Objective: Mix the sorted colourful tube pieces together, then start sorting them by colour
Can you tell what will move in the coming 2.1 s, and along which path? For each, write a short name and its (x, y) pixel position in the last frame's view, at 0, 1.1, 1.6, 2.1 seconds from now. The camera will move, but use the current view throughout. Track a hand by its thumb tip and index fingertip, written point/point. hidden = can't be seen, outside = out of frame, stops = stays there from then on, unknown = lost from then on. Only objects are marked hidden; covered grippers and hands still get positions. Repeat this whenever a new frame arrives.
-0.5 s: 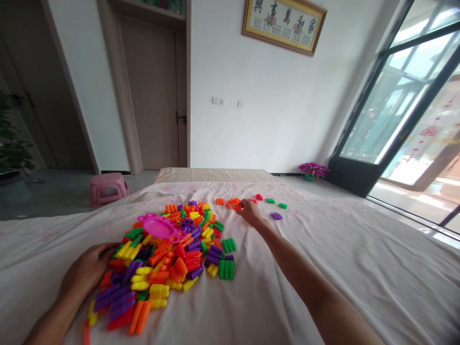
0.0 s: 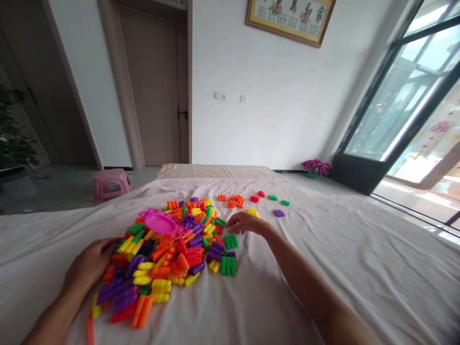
green tube piece: (231, 241) hidden (281, 200) (281, 200)

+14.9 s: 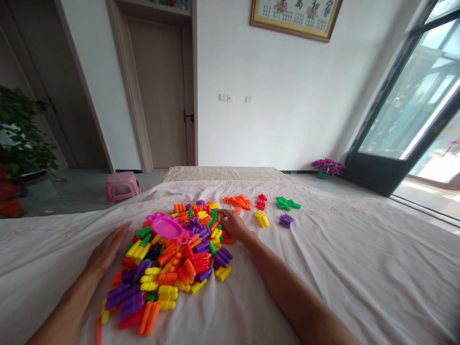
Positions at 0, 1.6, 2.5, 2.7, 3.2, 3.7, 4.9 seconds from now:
red tube piece: hidden (226, 234) (248, 205) (261, 198) stops
left hand: (124, 232)/(129, 225) (134, 233)/(141, 230) (134, 233)/(141, 234) (134, 234)/(141, 235) stops

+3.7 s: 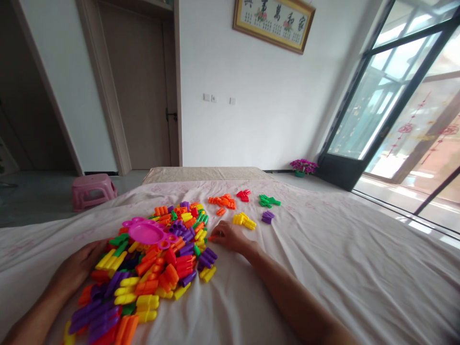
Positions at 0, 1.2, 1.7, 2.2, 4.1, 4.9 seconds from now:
right hand: (212, 239)/(212, 237) (256, 210)/(251, 203) (241, 204)/(240, 205) (231, 208)/(227, 206) (232, 218)/(227, 215) (239, 212)/(233, 210)

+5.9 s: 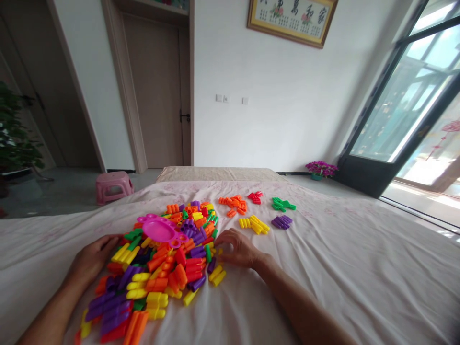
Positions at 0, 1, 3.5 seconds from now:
yellow single tube piece: (218, 251) (257, 224) hidden
small green tube piece: (208, 253) (208, 253) (276, 202)
right hand: (216, 261)/(213, 248) (251, 222)/(248, 216) (277, 206)/(276, 202)

